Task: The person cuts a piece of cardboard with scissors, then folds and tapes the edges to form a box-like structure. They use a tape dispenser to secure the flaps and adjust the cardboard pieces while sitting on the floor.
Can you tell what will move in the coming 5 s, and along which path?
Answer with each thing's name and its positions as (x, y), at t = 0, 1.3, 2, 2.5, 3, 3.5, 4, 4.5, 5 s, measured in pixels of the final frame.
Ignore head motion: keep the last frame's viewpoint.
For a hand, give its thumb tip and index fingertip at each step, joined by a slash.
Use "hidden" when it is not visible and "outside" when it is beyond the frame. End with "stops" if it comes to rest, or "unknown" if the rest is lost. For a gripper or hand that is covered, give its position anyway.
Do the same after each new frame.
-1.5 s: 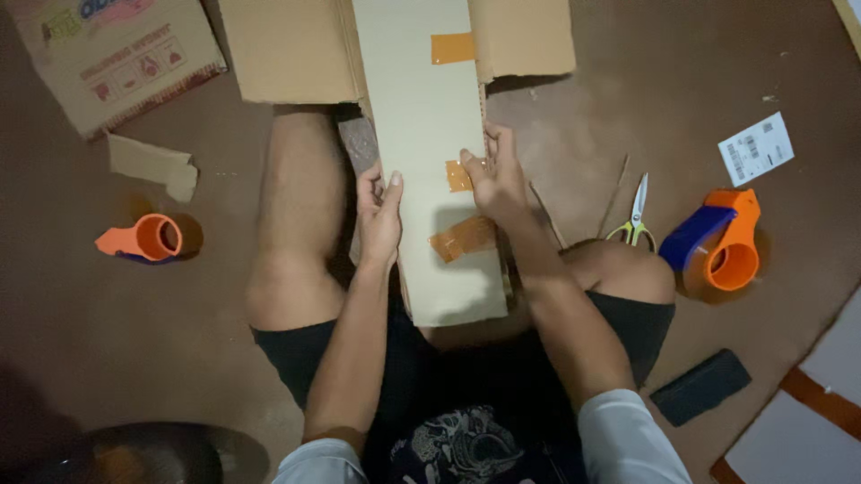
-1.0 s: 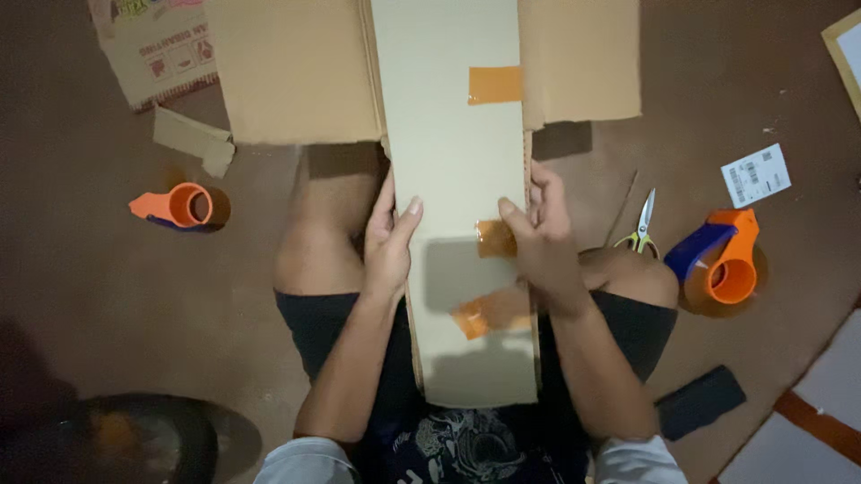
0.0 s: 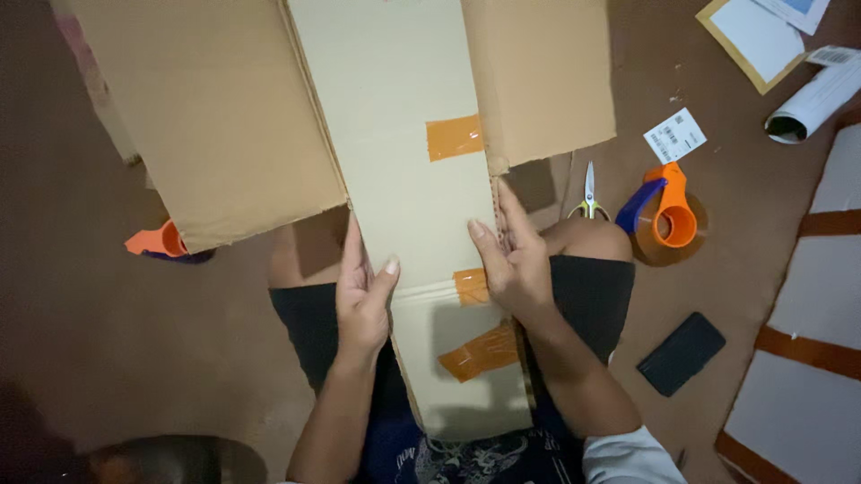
long taped cardboard box with side flaps: (401, 148) (404, 149) (410, 200) (416, 189) (428, 163) (427, 160) (416, 138) (410, 163) (412, 162)
left hand: (395, 264)/(354, 212) (393, 249)/(361, 195) (352, 159)/(344, 135) (394, 210)/(371, 165) (407, 184)/(387, 146) (413, 177)/(396, 145) (400, 168)/(418, 156) (393, 155)/(413, 142) (404, 153)/(428, 140)
right hand: (477, 228)/(486, 180) (469, 219)/(479, 167) (435, 207)/(437, 187) (436, 164)/(440, 144) (452, 180)/(474, 149) (445, 258)/(453, 186) (431, 221)/(443, 148) (446, 205)/(406, 155) (453, 205)/(412, 161)

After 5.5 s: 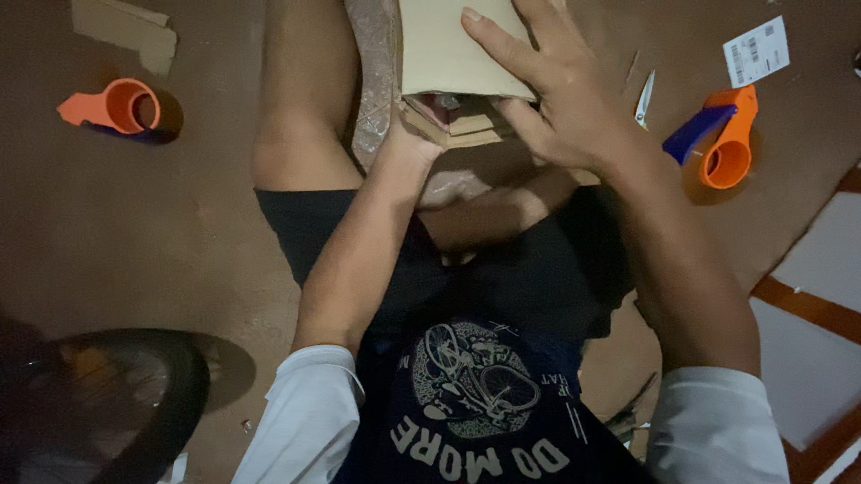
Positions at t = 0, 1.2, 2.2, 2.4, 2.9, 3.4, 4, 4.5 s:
long taped cardboard box with side flaps: (452, 38) (460, 8) outside outside outside outside outside outside
left hand: (435, 39)/(465, 24) (418, 92)/(445, 92) (431, 57)/outside (456, 43)/outside (439, 62)/(432, 24) (443, 44)/(439, 4) (455, 28)/outside (357, 106)/(381, 122)
right hand: (508, 97)/(473, 28) (474, 123)/(499, 91) (508, 91)/(535, 69) (498, 84)/(533, 66) (474, 103)/(500, 92) (479, 87)/(506, 74) (487, 77)/(533, 42) (492, 78)/(515, 44)

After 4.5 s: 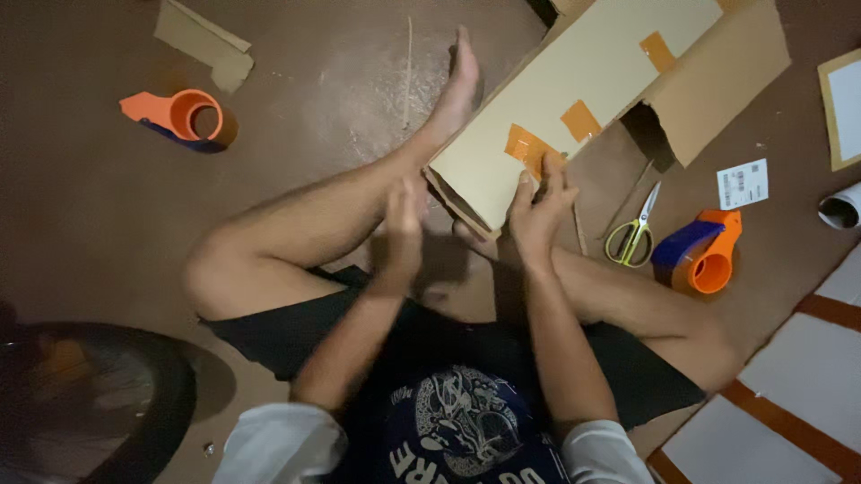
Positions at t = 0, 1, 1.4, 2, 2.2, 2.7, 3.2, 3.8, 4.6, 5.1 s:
long taped cardboard box with side flaps: (605, 60) (598, 70) (597, 68) (608, 54) (607, 58) (607, 74) (580, 64) (567, 62) (568, 60) (562, 76)
left hand: (403, 168)/(417, 183) (421, 184)/(442, 161) (442, 167)/(442, 163) (445, 157)/(445, 149) (446, 156)/(443, 147) (455, 163)/(447, 148) (435, 137)/(426, 119) (439, 137)/(424, 120) (441, 134)/(434, 111) (427, 146)/(418, 126)
right hand: (526, 171)/(551, 149) (476, 225)/(517, 161) (477, 224)/(516, 163) (475, 236)/(517, 177) (476, 234)/(517, 178) (472, 220)/(517, 175) (442, 198)/(496, 152) (441, 201)/(492, 148) (436, 201)/(466, 150) (678, 233)/(711, 249)

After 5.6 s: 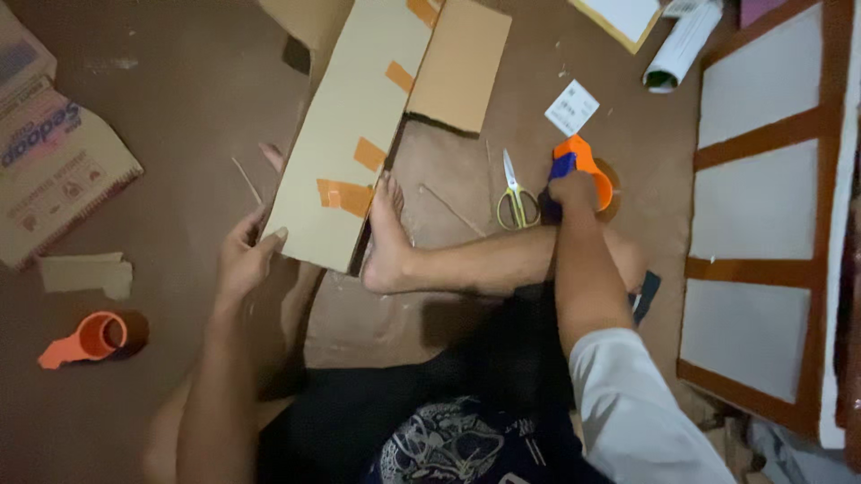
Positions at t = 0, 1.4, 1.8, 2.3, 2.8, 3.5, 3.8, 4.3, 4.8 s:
long taped cardboard box with side flaps: (366, 87) (338, 47) (324, 46) stops
blue and orange dispenser with large brown tape roll: (580, 180) (278, 182) (271, 177) (260, 179) (271, 178) (281, 183) stops
left hand: (285, 225)/(276, 200) (293, 212)/(284, 179) (222, 150)/(280, 166) (235, 143)/(269, 150) (252, 160)/(258, 162) (266, 170)/(273, 180) (270, 183)/(276, 180) (253, 187)/(272, 159) (269, 186)/(272, 164)
right hand: (550, 180)/(572, 181) (305, 203)/(333, 175) (292, 195)/(327, 171) (283, 184)/(314, 171) (288, 183)/(325, 165) (276, 182)/(313, 167) (282, 185)/(318, 168) (283, 187)/(315, 173) (288, 191)/(325, 169)

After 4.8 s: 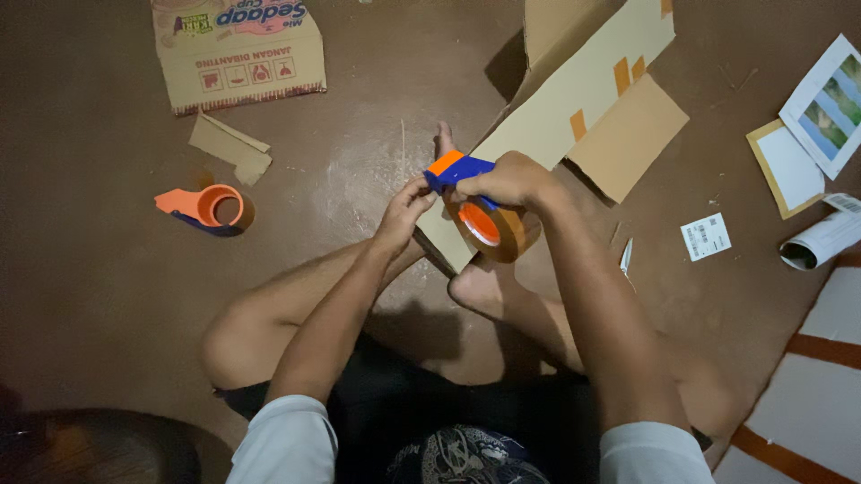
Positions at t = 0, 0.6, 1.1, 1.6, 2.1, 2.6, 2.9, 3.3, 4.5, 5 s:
long taped cardboard box with side flaps: (561, 104) (561, 106) (563, 107) (562, 108) (562, 109) (561, 108) (550, 121) (552, 126) (565, 133) (575, 125)
blue and orange dispenser with large brown tape roll: (479, 202) (480, 204) (481, 208) (487, 218) (493, 230) (490, 228) (489, 230) (488, 231) (486, 221) (475, 206)
left hand: (443, 186)/(450, 168) (448, 212)/(455, 178) (449, 206)/(456, 187) (442, 205)/(452, 180) (447, 200)/(457, 177) (443, 196)/(438, 181) (453, 275)/(459, 231) (471, 264)/(471, 229) (470, 254)/(444, 199) (461, 252)/(429, 181)
right hand: (461, 201)/(490, 196) (464, 202)/(487, 198) (462, 208)/(478, 165) (476, 233)/(490, 185) (481, 250)/(494, 196) (481, 249)/(490, 196) (482, 250)/(491, 197) (483, 252)/(491, 200) (479, 232)/(488, 188) (450, 189)/(479, 177)

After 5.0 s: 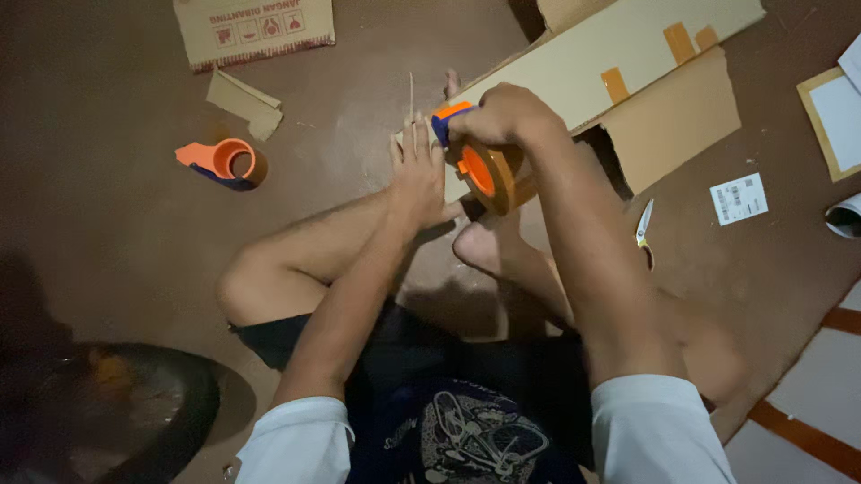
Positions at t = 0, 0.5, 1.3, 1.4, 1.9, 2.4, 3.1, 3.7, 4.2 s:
long taped cardboard box with side flaps: (592, 65) (601, 71) (597, 76) (596, 72) (597, 62) (602, 80) (600, 74) (601, 70) (605, 63)
blue and orange dispenser with large brown tape roll: (479, 156) (477, 146) (471, 141) (472, 139) (478, 150) (546, 187) (521, 256) (493, 235) (492, 221)
left hand: (466, 207)/(433, 132) (464, 198)/(444, 128) (458, 193)/(451, 146) (451, 196)/(450, 151) (448, 191)/(441, 144) (452, 181)/(460, 147) (455, 187)/(457, 151) (454, 202)/(455, 151) (456, 138)/(418, 73)
right hand: (451, 136)/(486, 125) (444, 118)/(464, 123) (441, 97)/(466, 108) (441, 100)/(463, 108) (447, 120)/(477, 122) (539, 180)/(552, 140) (535, 257)/(548, 222) (501, 238)/(519, 207) (502, 230)/(522, 196)

